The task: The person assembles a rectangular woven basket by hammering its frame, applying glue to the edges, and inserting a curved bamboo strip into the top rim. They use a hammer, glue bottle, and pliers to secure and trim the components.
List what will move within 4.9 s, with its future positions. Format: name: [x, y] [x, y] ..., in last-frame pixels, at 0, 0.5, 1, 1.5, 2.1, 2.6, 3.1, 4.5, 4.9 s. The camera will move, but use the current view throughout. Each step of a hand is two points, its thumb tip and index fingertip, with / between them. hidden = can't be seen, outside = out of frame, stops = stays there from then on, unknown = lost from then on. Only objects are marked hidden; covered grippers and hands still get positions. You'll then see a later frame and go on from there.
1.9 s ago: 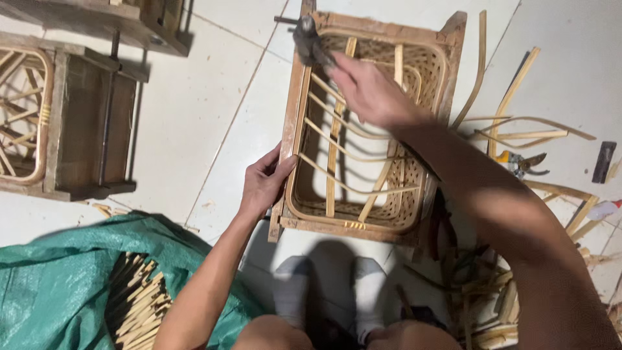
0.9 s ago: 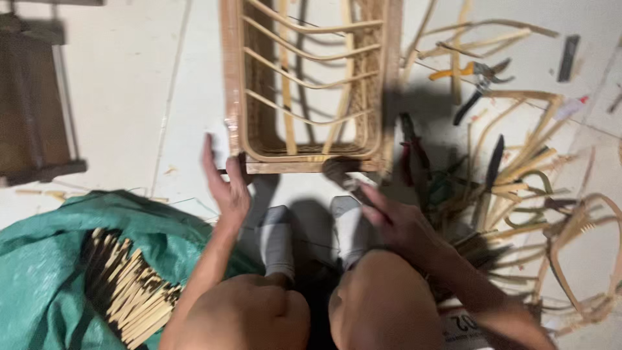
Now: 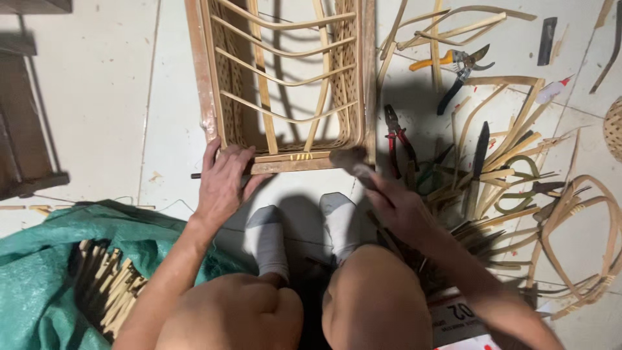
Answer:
woven basket in wooden mold: [285, 68] [282, 61] [281, 67] [277, 59] [273, 48] [275, 66] [273, 71] [266, 67] [267, 53]
hammer: [360, 170] [320, 169] [376, 154] [378, 100] [374, 55] outside outside outside [185, 58]
left hand: [267, 176]/[252, 150] [265, 173]/[243, 140] [265, 179]/[250, 152] [263, 181]/[251, 157] [239, 161]/[214, 132] [213, 129]/[202, 116] [211, 131]/[199, 115] [200, 125]/[192, 114] [214, 146]/[193, 125]
right hand: [375, 200]/[371, 176] [338, 191]/[332, 165] [391, 180]/[390, 159] [389, 127]/[385, 112] [384, 85]/[383, 65] outside outside outside [218, 73]/[204, 48]

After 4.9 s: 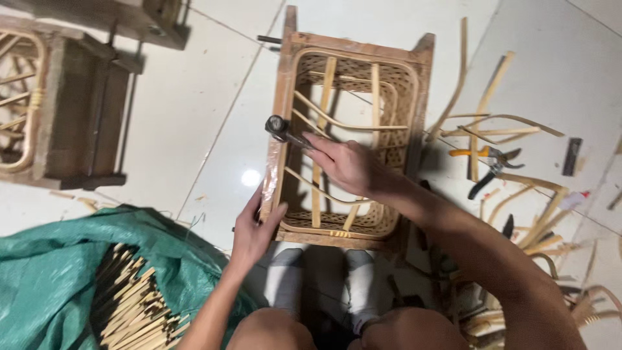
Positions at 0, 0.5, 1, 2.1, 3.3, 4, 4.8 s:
woven basket in wooden mold: [348, 141] [341, 149] [341, 150] [339, 142] [338, 162] [337, 153] [343, 148]
hammer: [290, 136] [342, 42] [392, 44] [375, 64] [412, 262] hidden hidden
long bamboo brace strip: [375, 122] [375, 122] [375, 122] [375, 122] [375, 122] [392, 155] [385, 172]
left hand: [284, 206]/[266, 182] [271, 220]/[260, 204] [270, 216]/[261, 203] [251, 207]/[258, 217] [315, 267]/[303, 240] [347, 83]/[370, 63] [318, 55]/[333, 50]
right hand: [313, 154]/[305, 131] [358, 69]/[350, 63] [398, 71]/[387, 66] [382, 92]/[376, 81] [407, 281]/[421, 271] [364, 78]/[362, 68] [361, 88]/[364, 87]

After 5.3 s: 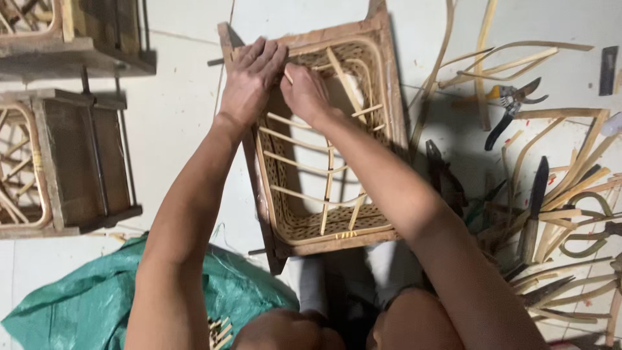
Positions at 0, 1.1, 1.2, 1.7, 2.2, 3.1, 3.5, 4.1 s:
woven basket in wooden mold: [319, 141] [314, 142] [314, 140] [313, 142] [311, 144] [302, 151] [302, 145] [309, 154]
hammer: hidden hidden hidden [443, 230] [348, 67] [256, 55] [230, 133] [383, 219]
left hand: [270, 74]/[280, 46] [246, 95]/[265, 51] [242, 100]/[264, 54] [250, 93]/[220, 75] [239, 100]/[222, 88] [239, 124]/[220, 109] [256, 229]/[245, 209] [287, 257]/[282, 238]
right hand: [287, 80]/[289, 81] [456, 173]/[460, 166] [455, 207]/[458, 200] [446, 258]/[456, 245] [365, 112]/[357, 107] [271, 89]/[271, 81] [250, 162]/[247, 141] [399, 261]/[398, 236]

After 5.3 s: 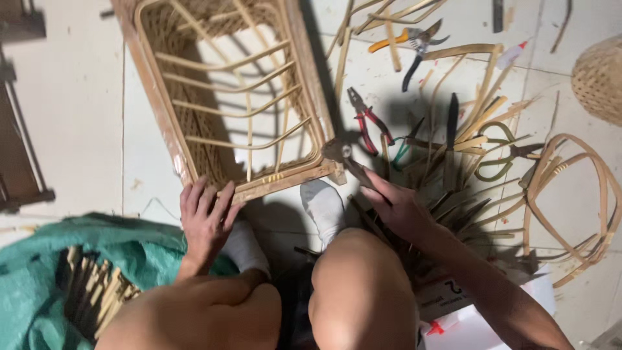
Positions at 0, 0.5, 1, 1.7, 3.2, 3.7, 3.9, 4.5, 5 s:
woven basket in wooden mold: [233, 87] [234, 87] [219, 77] [200, 106] [229, 88] [231, 86] [234, 88] stops
hammer: [350, 162] [365, 187] [354, 175] [354, 175] hidden hidden hidden hidden hidden
glue bottle with red nozzle: [510, 54] [510, 54] [510, 54] [510, 63] outside outside outside outside outside
left hand: [242, 201]/[230, 182] [238, 204]/[224, 184] [226, 201]/[210, 183] [207, 203]/[203, 191] [149, 21]/outside [148, 32]/[110, 5] stops
right hand: [367, 193]/[367, 169] [368, 216]/[376, 201] [377, 185]/[379, 186] [507, 61]/[507, 76] outside outside outside outside outside

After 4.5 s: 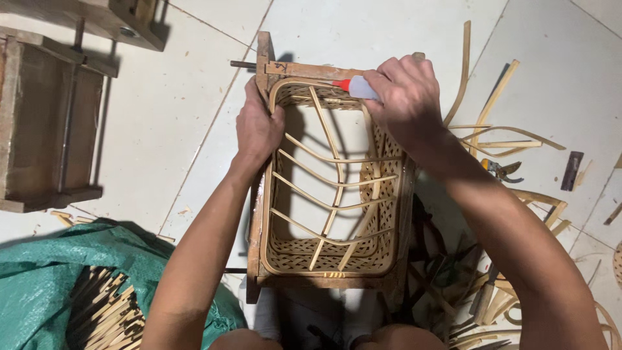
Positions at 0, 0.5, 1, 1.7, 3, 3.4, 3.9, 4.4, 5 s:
woven basket in wooden mold: [333, 177] [333, 177] [331, 175] [328, 177] [320, 177] [320, 172] [320, 170] [324, 173] [324, 176]
glue bottle with red nozzle: [360, 87] [367, 88] [391, 89] [414, 91] [416, 159] [410, 193] [413, 218] [408, 230] [409, 263]
left hand: [277, 109]/[258, 77] [277, 108]/[258, 75] [276, 108]/[259, 77] [277, 109]/[260, 76] [260, 236]/[249, 216] [259, 233]/[248, 214] [261, 233]/[250, 213] [264, 235]/[253, 213] [266, 235]/[257, 214]
right hand: [368, 91]/[366, 74] [377, 93]/[376, 75] [393, 93]/[398, 77] [418, 98]/[419, 81] [413, 152]/[410, 168] [407, 192]/[402, 199] [408, 218]/[401, 219] [402, 228]/[398, 235] [402, 256]/[399, 264]

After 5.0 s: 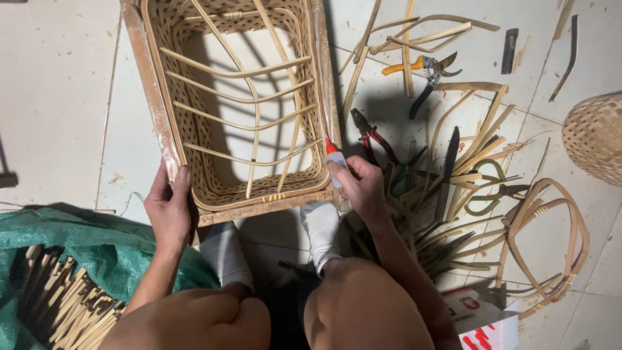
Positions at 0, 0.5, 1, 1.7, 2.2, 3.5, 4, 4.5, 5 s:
woven basket in wooden mold: [238, 97] [236, 98] [237, 103] [244, 112] [237, 109] [236, 110] [241, 108] [239, 108] [237, 104]
glue bottle with red nozzle: [336, 165] [341, 192] [339, 206] [333, 205] [330, 201] [270, 215] [260, 217] [247, 216] [238, 217]
left hand: [185, 174]/[172, 156] [181, 171]/[170, 153] [180, 172]/[169, 153] [196, 179]/[166, 144] [194, 209]/[164, 180] [195, 211]/[164, 185] [175, 208]/[165, 187] [171, 210]/[163, 189] [169, 209]/[163, 188]
right hand: [334, 163]/[335, 173] [338, 192]/[342, 202] [337, 209]/[343, 221] [337, 216]/[335, 194] [338, 215]/[334, 192] [279, 223]/[269, 205] [270, 225]/[260, 206] [255, 230]/[244, 207] [249, 232]/[238, 206]

